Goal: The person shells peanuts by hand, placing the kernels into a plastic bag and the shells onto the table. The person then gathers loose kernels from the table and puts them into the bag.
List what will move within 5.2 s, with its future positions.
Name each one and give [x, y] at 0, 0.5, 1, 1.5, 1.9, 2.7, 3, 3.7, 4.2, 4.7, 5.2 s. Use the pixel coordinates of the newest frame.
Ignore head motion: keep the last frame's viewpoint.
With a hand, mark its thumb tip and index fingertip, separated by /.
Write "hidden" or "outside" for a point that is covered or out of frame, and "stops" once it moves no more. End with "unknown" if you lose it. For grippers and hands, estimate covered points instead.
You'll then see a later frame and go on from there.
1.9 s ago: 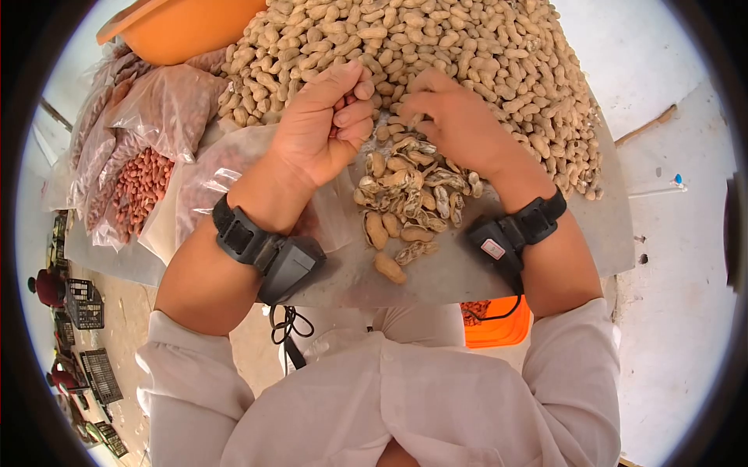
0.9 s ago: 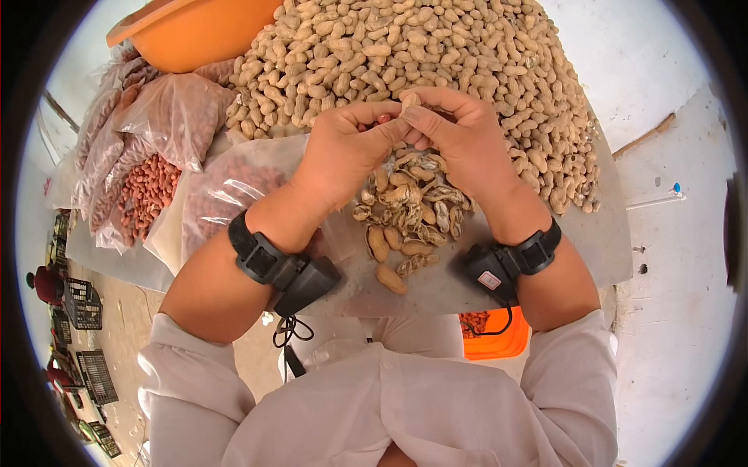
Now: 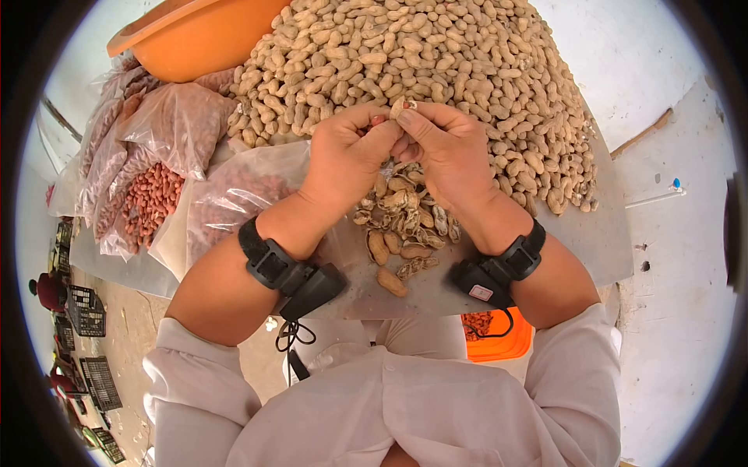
handful of red kernels: [378, 121] hidden hidden hidden [367, 147] [375, 159] [372, 159] [346, 109] [413, 143] [391, 163] [412, 156]
tan peanut pod: [402, 110] [402, 107] [394, 107] [389, 113] [386, 120] [396, 124] [423, 119] hidden hidden hidden hidden
left hand: [396, 125]/[398, 140] [389, 116]/[395, 129] [383, 113]/[396, 112] [379, 104]/[397, 114] [369, 113]/[373, 127] [384, 130]/[380, 144] [388, 133]/[411, 128] [342, 70]/[367, 72] [423, 74]/[448, 96] [373, 33]/[417, 40] [358, 210]/[347, 203]
right hand: [406, 112]/[394, 117] [415, 107]/[399, 107] [413, 110]/[399, 107] [399, 127]/[394, 115] [397, 135]/[395, 116] [409, 137]/[398, 118] [429, 128]/[421, 111] [420, 90]/[374, 100] [442, 117]/[394, 98] [433, 142]/[387, 127] [458, 132]/[417, 126]

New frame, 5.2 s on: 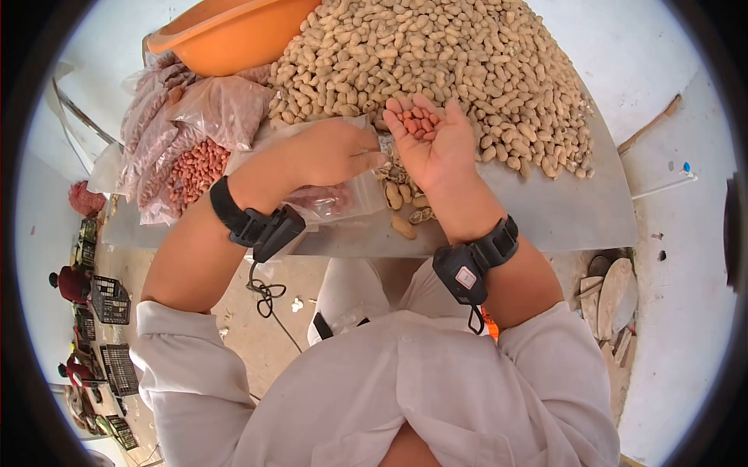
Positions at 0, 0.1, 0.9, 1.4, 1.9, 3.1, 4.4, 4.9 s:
clear zip bag of kernels: [304, 198] [306, 197] [288, 192] [315, 186] [270, 160] stops
left hand: [377, 158]/[369, 157] [375, 149]/[362, 149] [325, 109]/[323, 125] [384, 117]/[376, 127] [373, 59]/[402, 65] [326, 61]/[369, 53] stops
right hand: [451, 103]/[419, 100] [447, 102]/[413, 101] [342, 77]/[320, 96] [435, 67]/[427, 64] [469, 62]/[446, 66] [668, 275]/[667, 302] [549, 63]/[512, 68] [642, 262]/[633, 284]

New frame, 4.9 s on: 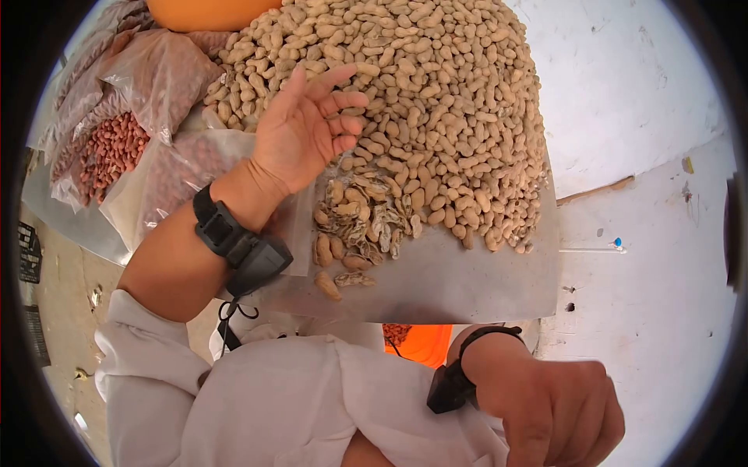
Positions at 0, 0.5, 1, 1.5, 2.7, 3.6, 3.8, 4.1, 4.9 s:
left hand: [296, 66]/[356, 73] [293, 67]/[357, 74] [300, 65]/[360, 75] [296, 69]/[352, 73] [297, 69]/[353, 71] [298, 68]/[354, 73] [300, 66]/[356, 73] [298, 71]/[333, 83] [314, 74]/[320, 125]
right hand: [574, 453]/[560, 451] outside outside [604, 352]/[572, 382] outside [604, 421]/[547, 423] [618, 285]/[563, 303] [528, 138]/[495, 123] [446, 172]/[452, 160]

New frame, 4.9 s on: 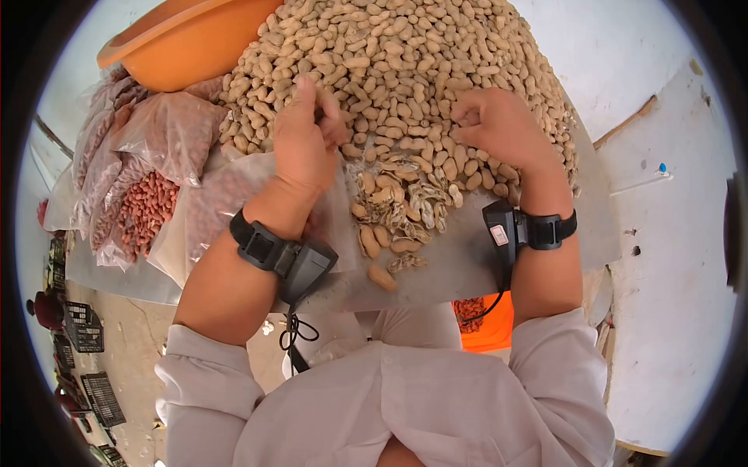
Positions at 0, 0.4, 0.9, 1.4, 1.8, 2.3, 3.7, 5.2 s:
tan peanut pod: hidden hidden hidden [400, 124] [396, 117] hidden [385, 114] [381, 125]
left hand: [302, 79]/[325, 122] [300, 78]/[325, 123] [320, 85]/[349, 115] [392, 128]/[395, 99] [387, 126]/[386, 99] [379, 124]/[381, 106] [390, 114]/[396, 126] [361, 111]/[370, 126]
right hand: [465, 132]/[466, 119] [455, 149]/[450, 136] [428, 148]/[424, 137] [417, 137]/[419, 124] [421, 125]/[425, 117] [412, 115]/[403, 106] [391, 127]/[380, 111] [397, 129]/[388, 118]

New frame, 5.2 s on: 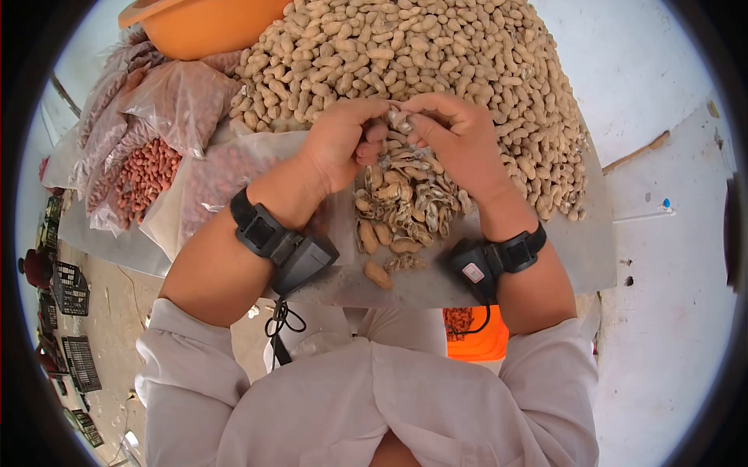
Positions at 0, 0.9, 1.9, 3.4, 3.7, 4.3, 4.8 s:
tan peanut pod: hidden hidden hidden hidden hidden [402, 128] [406, 104]
left hand: [381, 102]/[388, 119] [349, 76]/[373, 87] [406, 107]/[410, 103] [375, 98]/[387, 105] [378, 101]/[392, 105] [359, 88]/[370, 78] [372, 92]/[380, 82]
right hand: [414, 125]/[407, 113] [396, 141]/[383, 135] [411, 111]/[402, 106] [408, 119]/[404, 103] [411, 117]/[409, 101] [414, 130]/[411, 120] [423, 108]/[416, 99]

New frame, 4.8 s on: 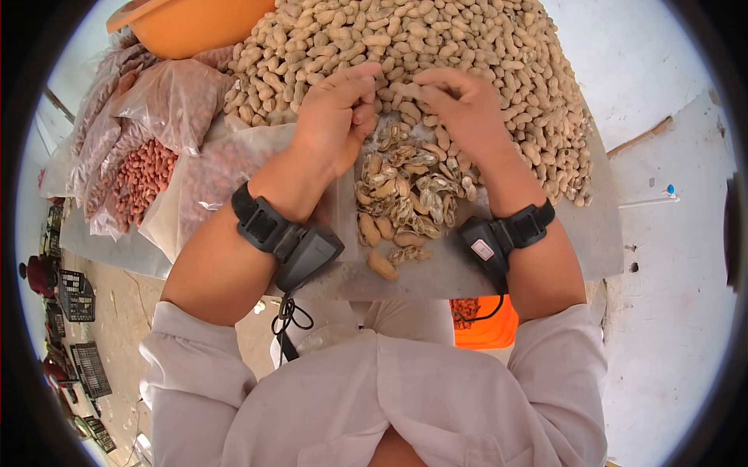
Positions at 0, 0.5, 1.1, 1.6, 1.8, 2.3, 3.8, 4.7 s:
tan peanut pod: [406, 90] [401, 89] [401, 92] [411, 87] [400, 80] [390, 85] hidden hidden
left hand: [370, 78]/[378, 68] [400, 90]/[406, 80] [404, 89]/[407, 91] [392, 78]/[407, 72] [382, 80]/[401, 87] [377, 87]/[387, 94] [394, 93]/[404, 79] [406, 90]/[406, 85]
right hand: [424, 93]/[416, 84] [417, 95]/[405, 89] [411, 99]/[407, 101] [426, 83]/[411, 92] [417, 86]/[402, 86] [405, 98]/[403, 85] [428, 90]/[423, 87] [411, 101]/[405, 103]

